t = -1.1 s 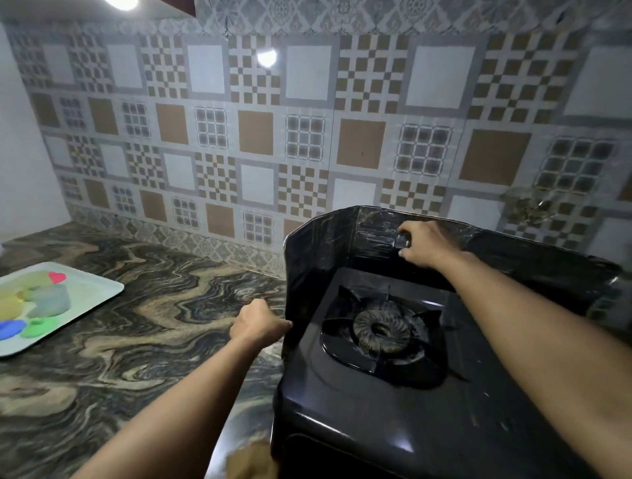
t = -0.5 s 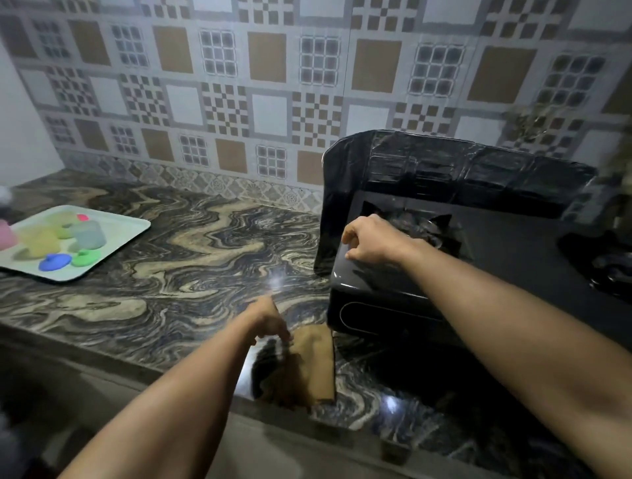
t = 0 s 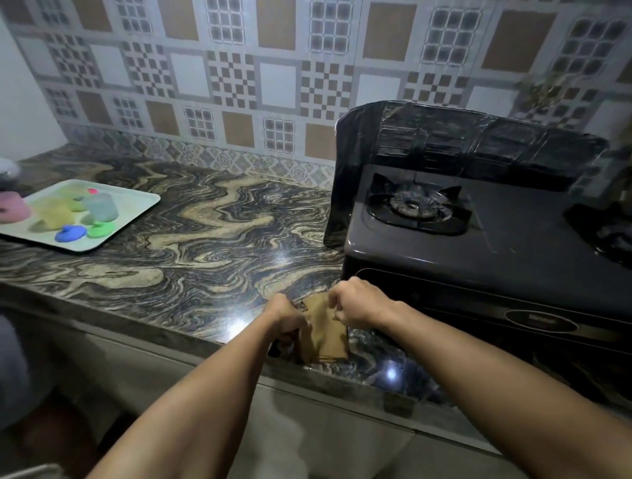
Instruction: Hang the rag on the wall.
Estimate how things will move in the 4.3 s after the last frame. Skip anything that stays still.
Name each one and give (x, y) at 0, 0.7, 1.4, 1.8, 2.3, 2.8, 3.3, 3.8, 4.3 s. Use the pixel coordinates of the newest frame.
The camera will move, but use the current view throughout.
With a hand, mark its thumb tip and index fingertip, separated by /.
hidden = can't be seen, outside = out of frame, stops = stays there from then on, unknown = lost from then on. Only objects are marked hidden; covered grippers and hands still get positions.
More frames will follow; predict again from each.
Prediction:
brown rag: (321, 331) (324, 328) (313, 320) (306, 320) (305, 323) (303, 315) (307, 309) (296, 306) (333, 258)
left hand: (311, 327)/(303, 322) (297, 327)/(308, 321) (269, 320)/(265, 317) (263, 308)/(263, 303) (259, 313)/(261, 300) (240, 283)/(252, 273) (258, 258)/(262, 249) (260, 277)/(262, 283) (315, 251)/(310, 245)
right hand: (336, 313)/(330, 307) (346, 309)/(344, 315) (352, 324)/(354, 316) (345, 325)/(353, 313) (348, 312)/(348, 309) (338, 276)/(336, 283) (321, 269)/(317, 275) (316, 257)/(305, 249) (342, 204)/(331, 193)

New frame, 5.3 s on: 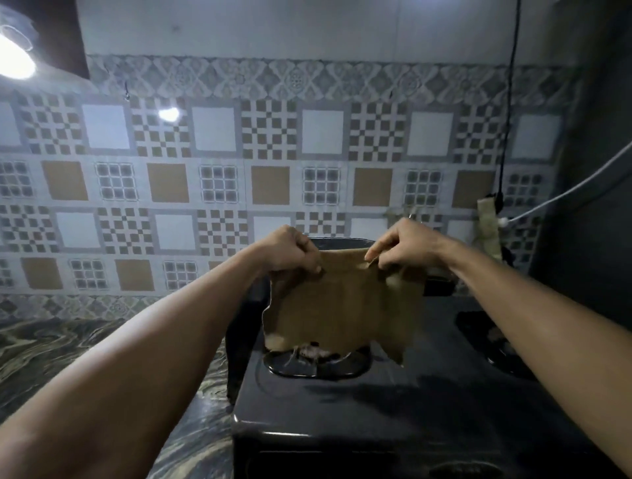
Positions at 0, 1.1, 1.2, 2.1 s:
brown rag: (342, 301) (414, 256) (414, 258) (408, 258)
left hand: (319, 267)/(318, 264) (393, 236)/(398, 232) (393, 238)/(397, 234) (401, 252)/(398, 248)
right hand: (377, 263)/(367, 262) (436, 237)/(418, 231) (434, 238)/(416, 232) (416, 240)/(407, 232)

